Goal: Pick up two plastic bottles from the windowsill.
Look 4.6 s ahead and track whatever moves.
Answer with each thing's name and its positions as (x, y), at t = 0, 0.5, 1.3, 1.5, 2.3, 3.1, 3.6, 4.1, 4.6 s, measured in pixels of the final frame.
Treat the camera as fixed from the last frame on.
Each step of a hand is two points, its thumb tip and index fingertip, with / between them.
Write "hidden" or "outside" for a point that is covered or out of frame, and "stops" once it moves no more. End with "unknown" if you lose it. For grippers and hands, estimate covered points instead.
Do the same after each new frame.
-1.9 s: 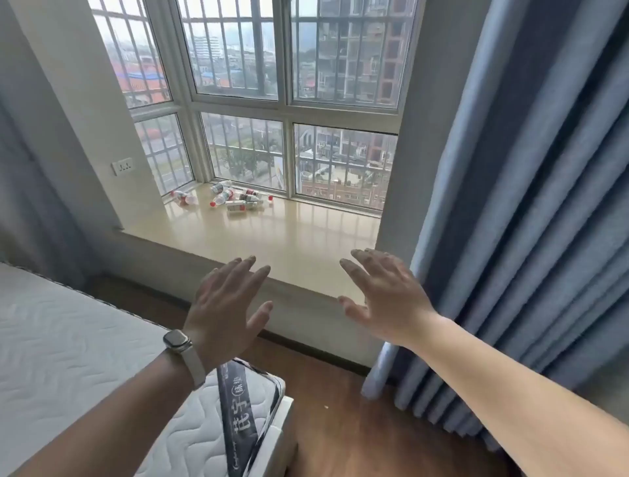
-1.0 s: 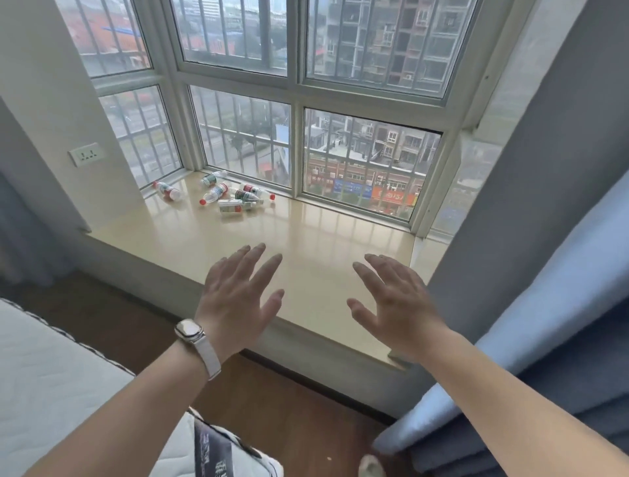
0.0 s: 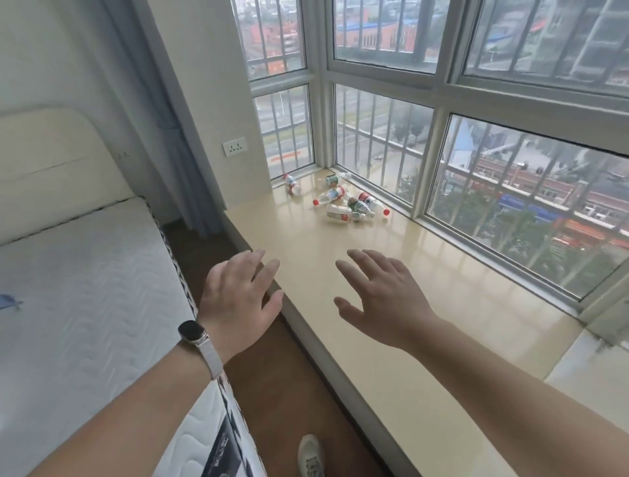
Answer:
left hand: (276, 291)/(270, 266) (224, 219)/(221, 201) (223, 171)/(221, 160) (236, 159)/(235, 150) (290, 152)/(295, 148) (296, 160)/(303, 163) (321, 183)/(326, 183) (335, 194)/(333, 192) (332, 196)/(333, 194)
right hand: (341, 300)/(345, 271) (265, 214)/(272, 195) (256, 172)/(261, 162) (265, 162)/(269, 154) (305, 163)/(316, 164) (305, 169)/(319, 173) (333, 197)/(342, 202) (344, 207)/(348, 223) (340, 200)/(347, 220)

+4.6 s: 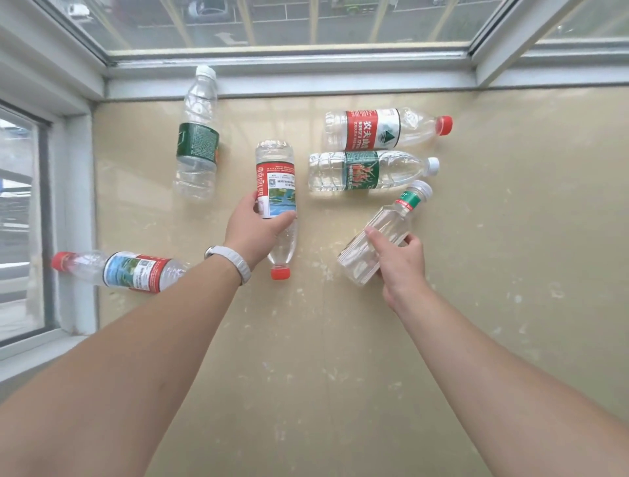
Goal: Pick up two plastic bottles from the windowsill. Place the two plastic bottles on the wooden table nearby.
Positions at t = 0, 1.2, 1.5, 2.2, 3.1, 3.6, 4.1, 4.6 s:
red-capped water bottle: (277, 204) outside hidden hidden hidden hidden hidden hidden
square clear bottle with green neck band: (383, 234) outside hidden hidden hidden hidden hidden hidden
left hand: (293, 214)/(277, 197) outside unknown
right hand: (364, 224)/(392, 231) outside unknown

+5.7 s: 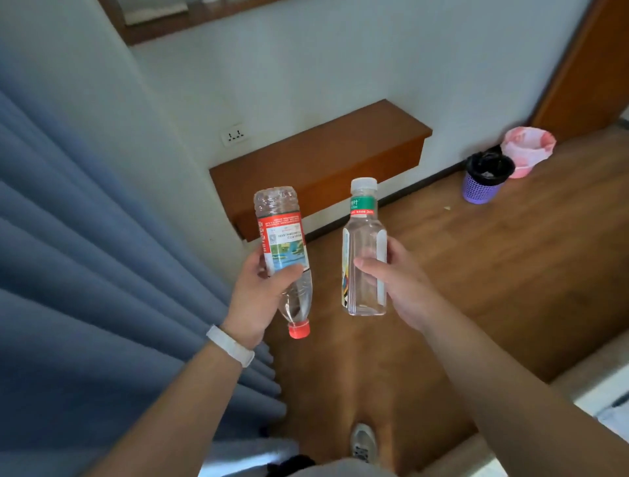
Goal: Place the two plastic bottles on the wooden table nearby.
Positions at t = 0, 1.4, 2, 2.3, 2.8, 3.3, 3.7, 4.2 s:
red-capped water bottle: (285, 257) (268, 140) (281, 135) (276, 147) (260, 172) (251, 182) (250, 179) (246, 179)
square clear bottle with green neck band: (364, 252) (317, 110) (322, 100) (310, 114) (278, 133) (265, 146) stops
left hand: (300, 259)/(284, 238) (274, 127)/(267, 125) (290, 119)/(281, 120) (283, 130)/(275, 134) (263, 155)/(254, 162) (255, 166)/(247, 174) (252, 165)/(245, 172) (257, 139)/(244, 143)
right hand: (350, 258)/(362, 236) (311, 113)/(316, 104) (320, 103)/(320, 97) (311, 121)/(307, 111) (279, 142)/(275, 127) (266, 156)/(264, 143) (265, 151)/(267, 142) (279, 120)/(273, 117)

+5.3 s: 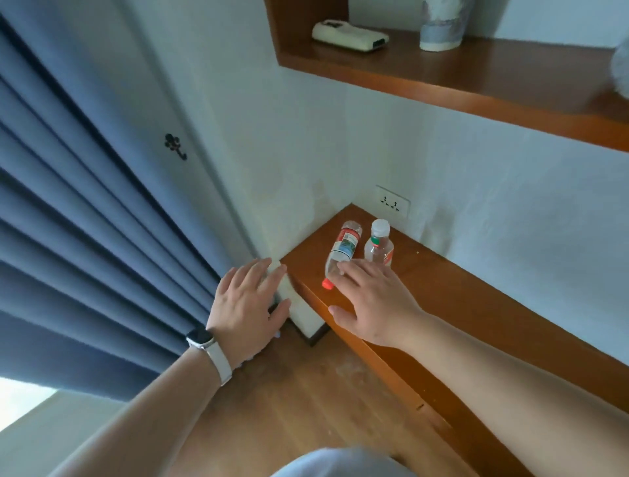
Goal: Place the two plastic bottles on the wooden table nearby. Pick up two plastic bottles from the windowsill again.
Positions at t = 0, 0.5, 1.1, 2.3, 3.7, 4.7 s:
left hand: (287, 299)/(280, 272) (53, 388)/(53, 360) outside outside outside outside
right hand: (329, 304)/(332, 278) (97, 371)/(122, 331) outside outside outside outside

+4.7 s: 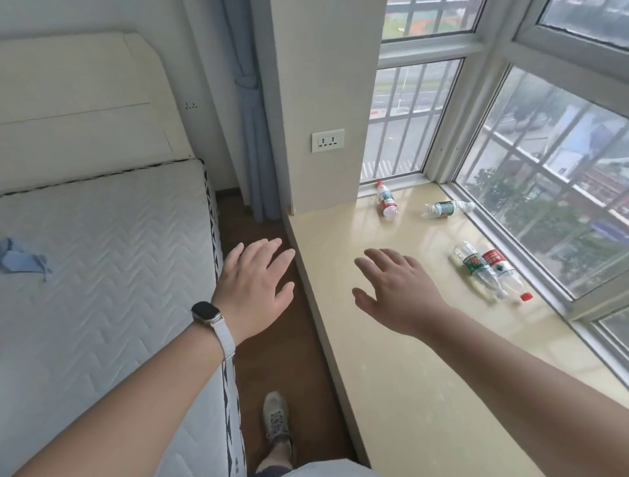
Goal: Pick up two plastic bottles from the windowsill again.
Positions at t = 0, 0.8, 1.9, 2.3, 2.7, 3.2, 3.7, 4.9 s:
red-capped water bottle: (386, 201) (386, 201) (386, 201) (386, 201) (386, 201) (407, 197) (415, 198) (406, 142)
white-capped bottle with dark green label: (447, 208) (447, 208) (447, 208) (447, 208) (447, 208) (447, 208) (444, 204) (430, 172)
left hand: (284, 286)/(284, 256) (235, 196)/(240, 184) (358, 159)/(363, 158) (389, 168)/(392, 171) (392, 192)/(386, 196) (406, 189)/(388, 206) (423, 197)/(412, 199) (408, 143)/(409, 146)
right hand: (358, 292)/(364, 271) (291, 202)/(307, 195) (386, 167)/(398, 169) (416, 174)/(429, 173) (434, 196)/(450, 201) (441, 201)/(453, 217) (437, 198)/(439, 209) (416, 168)/(424, 176)

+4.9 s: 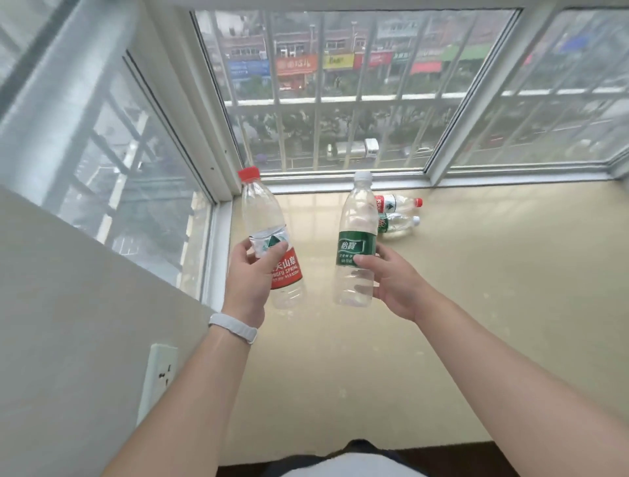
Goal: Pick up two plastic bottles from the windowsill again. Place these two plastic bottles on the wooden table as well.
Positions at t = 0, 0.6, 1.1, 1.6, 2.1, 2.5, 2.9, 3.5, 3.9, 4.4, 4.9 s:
red-capped water bottle: (272, 241) (367, 303) (587, 402) outside outside outside outside outside outside outside outside
white-capped bottle with dark green label: (357, 241) (467, 330) outside outside outside outside outside outside outside hidden hidden
left hand: (287, 243)/(267, 235) (380, 317)/(368, 290) (613, 439)/(590, 389) outside outside outside outside outside outside outside unknown
right hand: (353, 261)/(348, 249) (457, 368)/(450, 334) outside outside outside outside outside outside outside unknown

